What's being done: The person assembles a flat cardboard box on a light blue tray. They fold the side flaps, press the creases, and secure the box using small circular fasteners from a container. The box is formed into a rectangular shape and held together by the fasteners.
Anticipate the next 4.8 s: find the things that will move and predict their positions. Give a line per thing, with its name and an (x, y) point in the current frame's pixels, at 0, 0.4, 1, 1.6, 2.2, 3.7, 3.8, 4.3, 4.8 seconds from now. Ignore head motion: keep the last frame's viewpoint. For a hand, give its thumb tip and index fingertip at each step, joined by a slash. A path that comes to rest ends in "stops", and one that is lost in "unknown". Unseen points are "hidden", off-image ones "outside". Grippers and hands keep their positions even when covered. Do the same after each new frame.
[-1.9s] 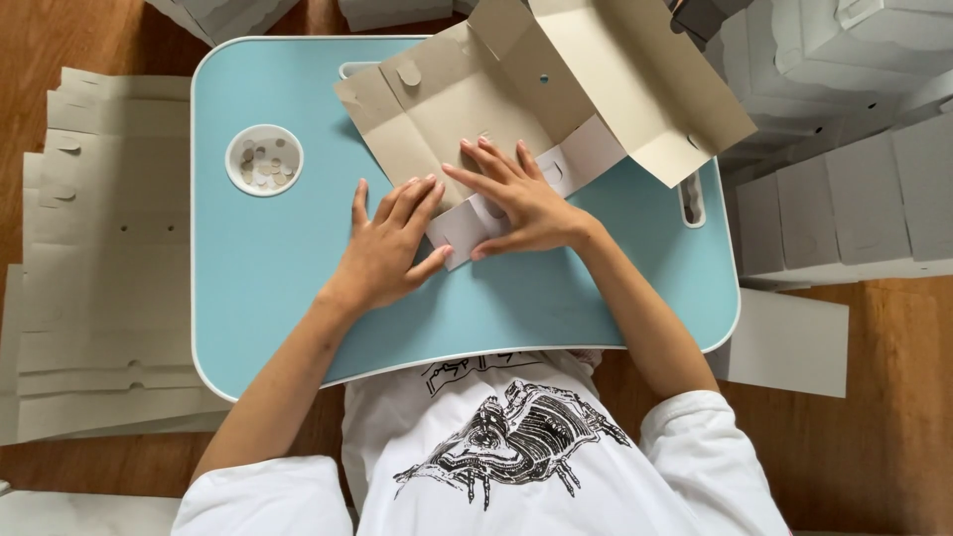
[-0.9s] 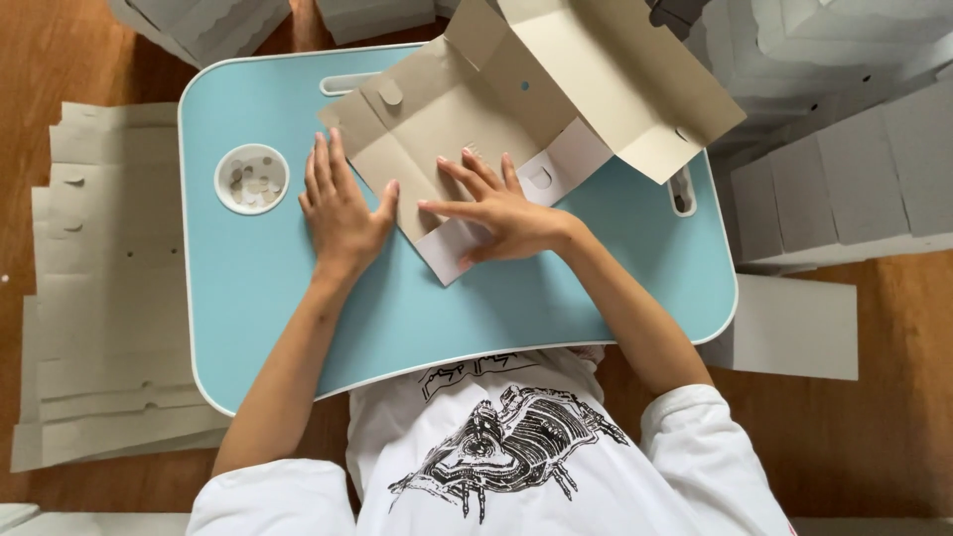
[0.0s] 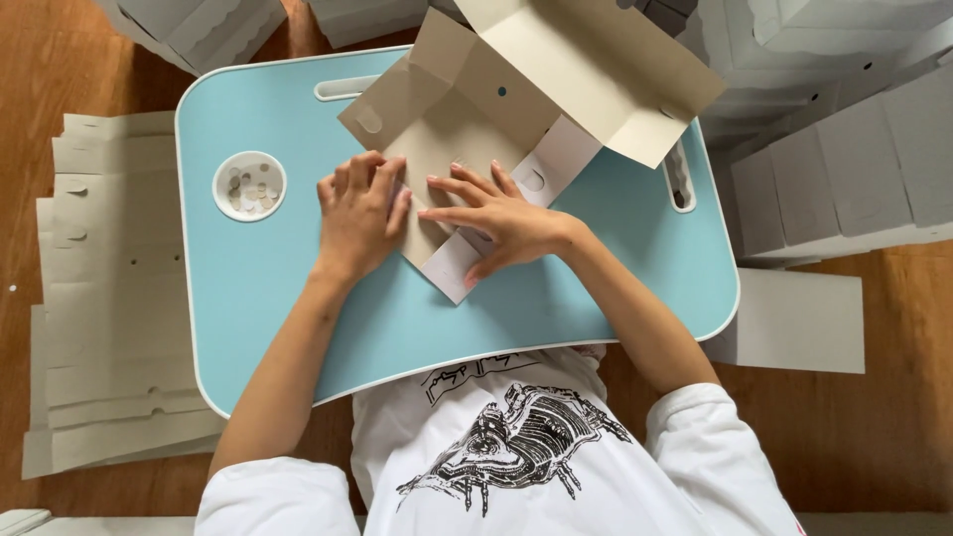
beige and white cardboard box: (518, 110) (516, 108) (515, 108) (513, 108) (518, 109) (547, 140) (544, 141) (521, 163) (521, 163)
left hand: (407, 193)/(401, 162) (431, 228)/(412, 172) (462, 272)/(409, 179) (459, 277)/(417, 178) (456, 269)/(404, 156) (443, 275)/(389, 176) (443, 256)/(384, 179) (393, 193)/(347, 150) (417, 201)/(385, 198)
right hand: (469, 293)/(426, 217) (468, 291)/(425, 212) (449, 310)/(420, 205) (486, 278)/(435, 211) (484, 282)/(433, 213) (419, 310)/(393, 210) (413, 306)/(391, 211) (390, 335)/(374, 251) (391, 330)/(374, 253)

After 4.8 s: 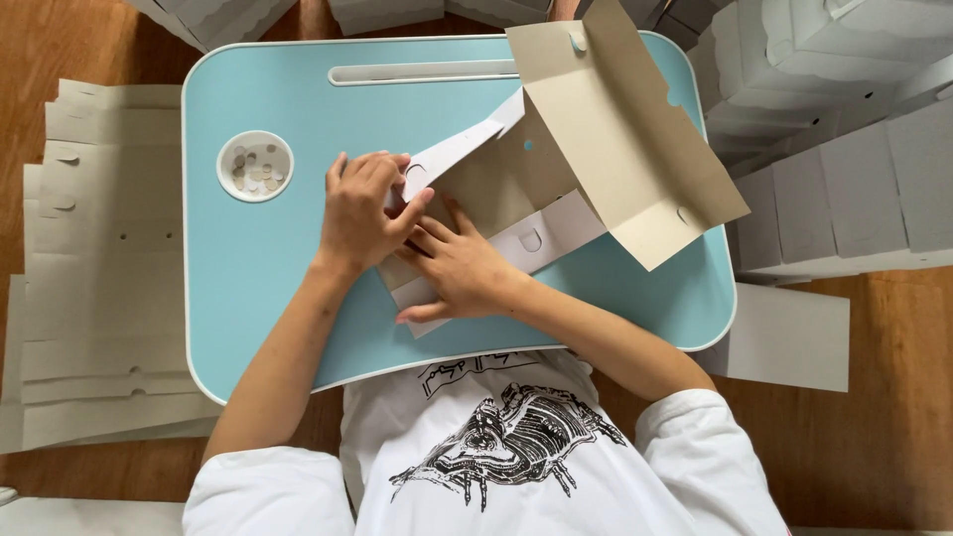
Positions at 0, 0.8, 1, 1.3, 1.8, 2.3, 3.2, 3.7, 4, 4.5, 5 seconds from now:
beige and white cardboard box: (539, 164) (534, 133) (542, 116) (558, 124) (575, 132) (569, 131) (571, 138) (576, 134) (578, 136) (543, 169) (502, 195)
left hand: (433, 194)/(400, 189) (449, 222)/(447, 167) (490, 265)/(466, 179) (510, 311)/(504, 228) (529, 342)/(543, 255) (529, 330)/(540, 261) (525, 303)/(545, 264) (528, 314)/(545, 260) (527, 313)/(543, 262) (457, 214)/(465, 183) (486, 228)/(437, 162)
right hand: (399, 321)/(386, 243) (435, 220)/(437, 174) (460, 175)/(463, 120) (463, 183)/(472, 131) (489, 145)/(491, 135) (471, 179)/(495, 187) (469, 242)/(479, 253) (490, 175)/(491, 187) (497, 159)/(495, 151) (468, 213)/(462, 198) (515, 194)/(502, 191)

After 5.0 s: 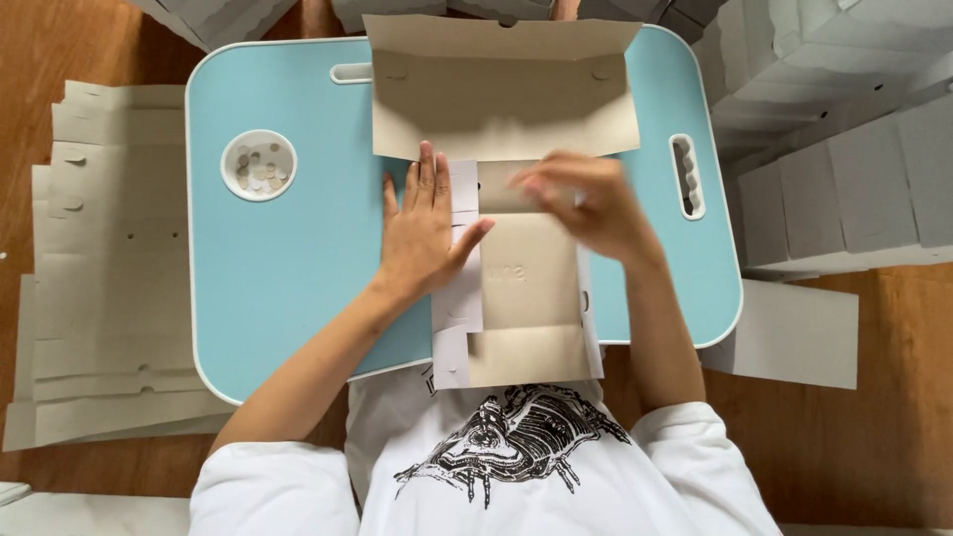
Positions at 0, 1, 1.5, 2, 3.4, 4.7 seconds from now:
beige and white cardboard box: (509, 191) (506, 202) (503, 248) (502, 252) (522, 260) (535, 245)
left hand: (493, 224)/(444, 159) (506, 242)/(454, 179) (499, 297)/(455, 238) (504, 312)/(463, 250) (387, 222)/(356, 181) (518, 191)/(497, 135)
right hand: (523, 189)/(510, 187) (517, 238)/(554, 188) (516, 289)/(550, 232) (513, 295)/(554, 230) (626, 173)/(668, 108) (533, 165)/(565, 107)

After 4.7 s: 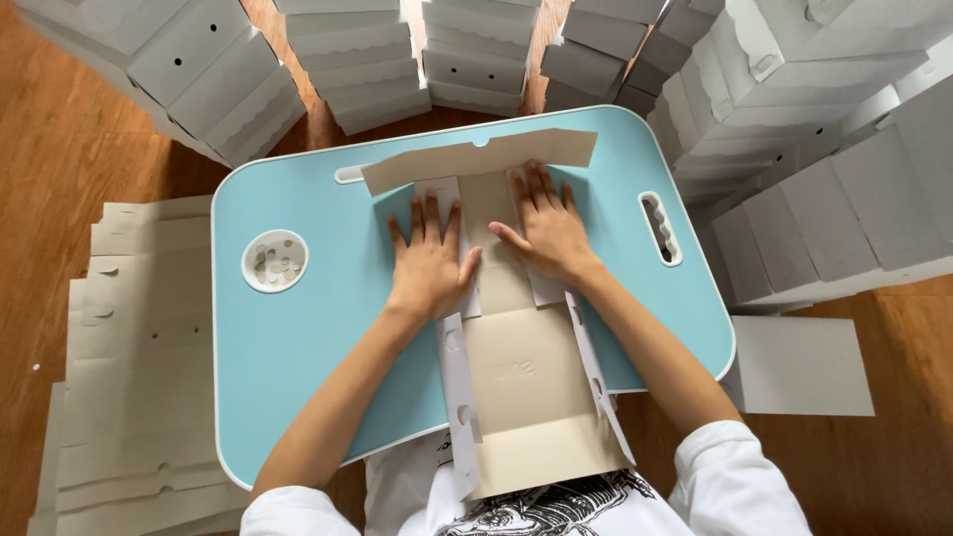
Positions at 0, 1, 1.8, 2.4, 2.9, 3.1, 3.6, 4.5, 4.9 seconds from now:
beige and white cardboard box: (503, 298) (507, 294) (514, 284) (517, 287) (490, 277) (488, 276) (492, 286) (501, 309) (498, 309)
left hand: (481, 252)/(458, 206) (488, 232)/(439, 177) (493, 222)/(479, 172) (505, 223)/(466, 176) (482, 201)/(442, 152) (466, 189)/(429, 144) (485, 206)/(472, 165) (482, 219)/(477, 193) (422, 187)/(374, 160)
right hand: (491, 228)/(514, 176) (482, 214)/(506, 163) (499, 175)/(518, 138) (492, 188)/(513, 146) (491, 187)/(513, 146) (490, 187)/(512, 145) (479, 200)/(484, 157) (485, 197)/(489, 145) (486, 196)/(490, 162)

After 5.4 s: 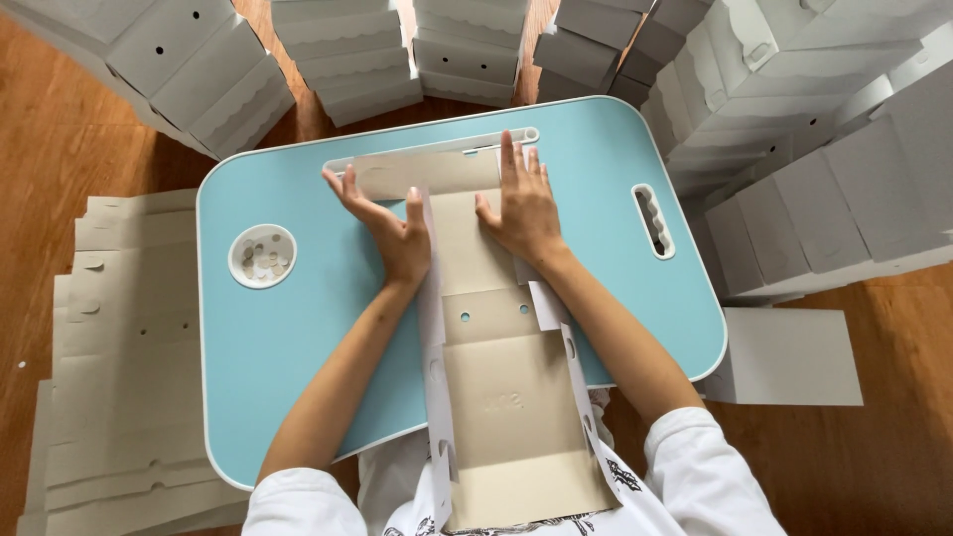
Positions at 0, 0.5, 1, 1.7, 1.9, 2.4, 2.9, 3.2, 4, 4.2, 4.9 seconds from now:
beige and white cardboard box: (494, 316) (496, 317) (499, 316) (492, 312) (499, 312) (484, 309) (498, 315) (489, 311) (491, 297) stops
left hand: (416, 189)/(350, 165) (432, 198)/(369, 162) (474, 211)/(433, 171) (453, 182)/(423, 144) (471, 205)/(447, 158) (460, 164)/(419, 124) (472, 180)/(439, 145) (481, 152)/(445, 122) (474, 134)/(442, 106) stops
right hand: (479, 197)/(505, 134) (476, 200)/(490, 158) (466, 183)/(493, 141) (464, 188)/(497, 140) (465, 189)/(495, 138) (466, 188)/(497, 140) (474, 193)/(495, 139) (478, 191)/(491, 144) (474, 120)/(505, 87) (481, 101)/(508, 66) (466, 190)/(470, 145)

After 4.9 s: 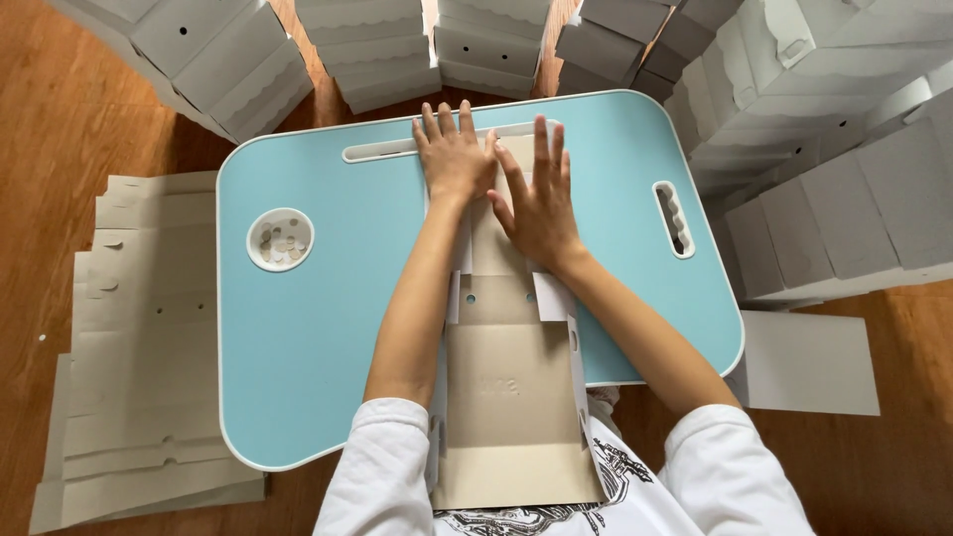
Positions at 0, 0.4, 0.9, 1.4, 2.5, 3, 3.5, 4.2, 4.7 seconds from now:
beige and white cardboard box: (502, 302) (502, 302) (515, 292) (517, 256) (516, 283) (514, 281) (513, 280) (520, 283) (534, 279)
left hand: (493, 137)/(464, 106) (495, 136)/(464, 107) (476, 116)/(466, 94) (318, 202)/(338, 176) (369, 270)/(370, 262) (360, 264)/(362, 258) (349, 265)/(349, 261) (369, 295)/(353, 229) (375, 279)/(382, 233)
right hand: (488, 189)/(495, 143) (487, 206)/(507, 147) (488, 209)/(495, 155) (582, 190)/(631, 176) (502, 241)/(488, 194) (509, 222)/(475, 204) (478, 228)/(473, 228) (475, 223)/(472, 222) (510, 211)/(507, 169)

